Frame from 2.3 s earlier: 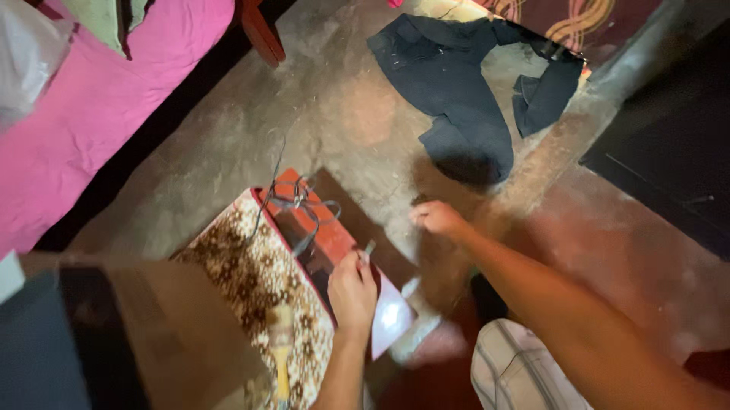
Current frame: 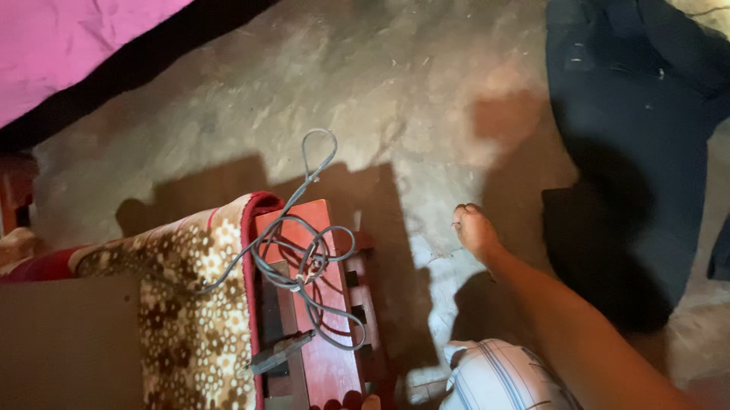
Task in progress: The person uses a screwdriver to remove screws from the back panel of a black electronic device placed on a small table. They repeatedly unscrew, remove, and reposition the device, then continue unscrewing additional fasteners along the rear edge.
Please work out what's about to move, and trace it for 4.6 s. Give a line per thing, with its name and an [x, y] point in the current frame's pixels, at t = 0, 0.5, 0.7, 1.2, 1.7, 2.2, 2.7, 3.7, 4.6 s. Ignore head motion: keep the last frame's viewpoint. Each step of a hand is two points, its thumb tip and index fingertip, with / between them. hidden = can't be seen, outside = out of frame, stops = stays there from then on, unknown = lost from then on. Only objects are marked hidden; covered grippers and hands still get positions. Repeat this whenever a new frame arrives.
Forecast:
right hand: [452, 220]/[451, 215] [411, 239]/[405, 235] [402, 293]/[394, 301] outside outside outside outside outside outside

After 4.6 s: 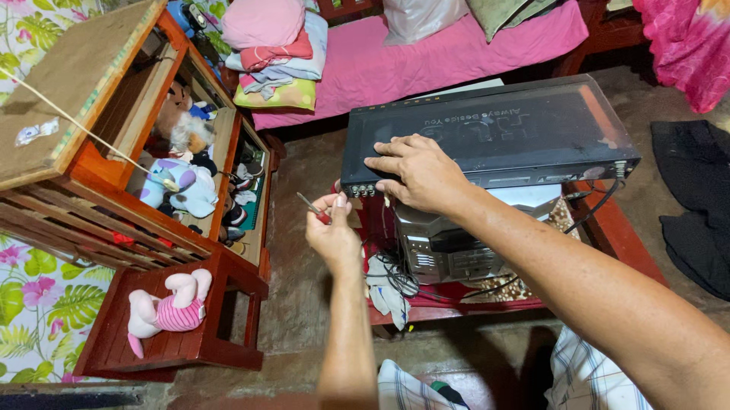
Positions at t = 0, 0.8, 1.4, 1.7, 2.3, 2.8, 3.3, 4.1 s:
red-collared screwdriver: [321, 215] [333, 221] [313, 229] [332, 223] [317, 221] [320, 195] [328, 204] [340, 255]
black DVD player: [485, 134] [485, 134] [485, 134] [485, 134] [485, 134] [483, 134] [482, 144] [485, 149]
left hand: [339, 197]/[337, 198] [350, 202]/[347, 201] [335, 212]/[331, 211] [349, 211]/[347, 208] [334, 205]/[334, 204] [340, 184]/[343, 184] [351, 191]/[354, 193] [362, 239]/[362, 239]
right hand: [380, 189]/[369, 161] [359, 175]/[349, 158] [391, 193]/[356, 217] [395, 155]/[345, 187] [364, 187]/[343, 212] [558, 183]/[555, 183] [573, 147]/[561, 160] [465, 255]/[476, 201]

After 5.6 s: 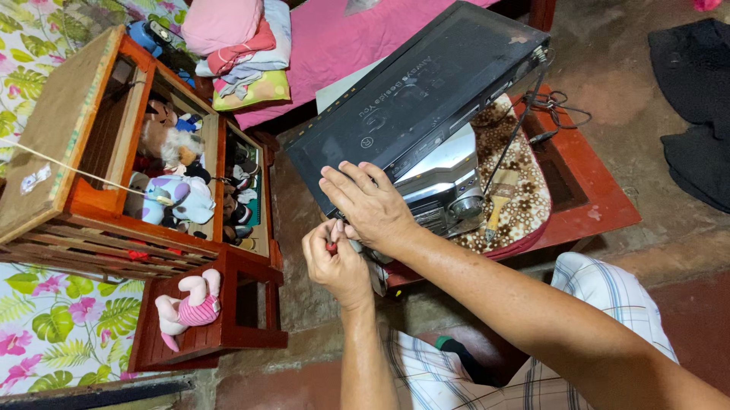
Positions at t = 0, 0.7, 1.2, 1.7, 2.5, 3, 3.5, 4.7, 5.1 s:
red-collared screwdriver: [332, 246] [322, 246] [339, 243] [348, 280] [393, 282] [399, 285] [401, 288] [376, 307] [359, 301]
left hand: [337, 226]/[333, 223] [335, 222]/[328, 225] [341, 227]/[336, 229] [360, 256]/[357, 255] [399, 296]/[386, 259] [401, 297]/[395, 263] [403, 299]/[396, 266] [369, 296]/[365, 266] [345, 283]/[338, 254]
right hand: [344, 224]/[325, 179] [343, 229]/[324, 180] [340, 218]/[323, 178] [362, 248]/[368, 245] [403, 235]/[399, 244] [402, 244]/[401, 255] [402, 252]/[402, 261] [373, 241]/[378, 225] [335, 226]/[326, 168]

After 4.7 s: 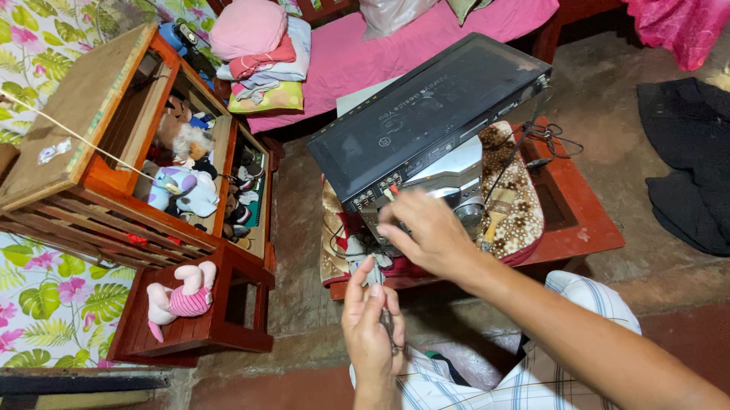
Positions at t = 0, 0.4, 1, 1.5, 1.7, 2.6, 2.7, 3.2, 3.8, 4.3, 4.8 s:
red-collared screwdriver: [380, 298] [363, 291] [359, 252] [359, 251] [356, 255] [352, 253] [353, 251] [354, 245] [355, 251] [360, 253] [356, 245]
left hand: [375, 286]/[371, 260] [353, 273]/[347, 246] [351, 233]/[347, 213] [348, 232]/[346, 215] [345, 233]/[344, 215] [336, 238]/[352, 227] [339, 239]/[355, 230] [338, 237]/[356, 227] [345, 235]/[350, 230] [347, 229]/[355, 226] [344, 233]/[356, 226]
right hand: [383, 235]/[388, 221] [346, 221]/[344, 166] [351, 220]/[340, 169] [350, 214]/[338, 170] [351, 214]/[337, 173] [350, 218]/[336, 175] [350, 216]/[337, 173] stops

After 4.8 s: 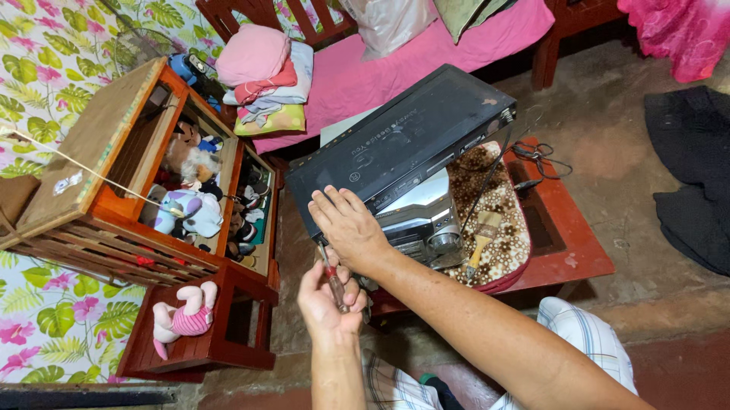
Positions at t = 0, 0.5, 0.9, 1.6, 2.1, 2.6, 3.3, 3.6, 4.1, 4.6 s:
red-collared screwdriver: [332, 276] [334, 274] [338, 269] [334, 256] [334, 250] [335, 247] [335, 250] [346, 262] stops
left hand: [320, 264]/[332, 257] [320, 263]/[333, 253] [326, 256]/[335, 250] [340, 251]/[335, 251] [341, 246]/[334, 239] [342, 247]/[341, 243] [337, 253]/[332, 241] [334, 253]/[333, 239] [334, 253]/[334, 242] [338, 256]/[352, 253]
right hand: [330, 246]/[314, 202] [330, 240]/[313, 199] [335, 237]/[315, 196] [333, 240]/[313, 194] [334, 240]/[314, 192] [333, 239]/[315, 190] [334, 239]/[315, 190] [342, 245]/[335, 218] [351, 279]/[367, 296] [359, 274]/[362, 296]

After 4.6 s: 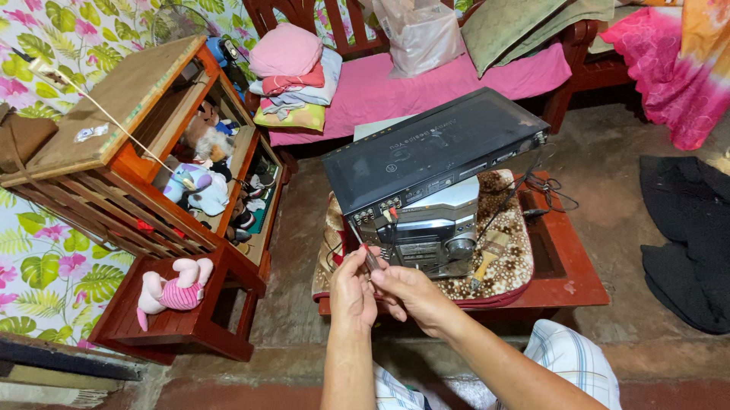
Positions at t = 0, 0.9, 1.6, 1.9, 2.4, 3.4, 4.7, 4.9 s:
red-collared screwdriver: [368, 255] [356, 258] [341, 246] [342, 255] [337, 255] [328, 262] [331, 257] [336, 258]
left hand: [358, 250]/[371, 250] [348, 248]/[365, 251] [341, 251]/[353, 248] [337, 252]/[345, 237] [328, 249]/[343, 237] [321, 253]/[332, 237] [322, 257]/[334, 237] [324, 260]/[347, 250]
right hand: [379, 269]/[378, 291] [403, 191]/[406, 185] [416, 191]/[400, 180] [425, 184]/[405, 179] [429, 186]/[405, 179] [500, 349]/[498, 305] [336, 286]/[351, 294] [337, 279]/[343, 298]

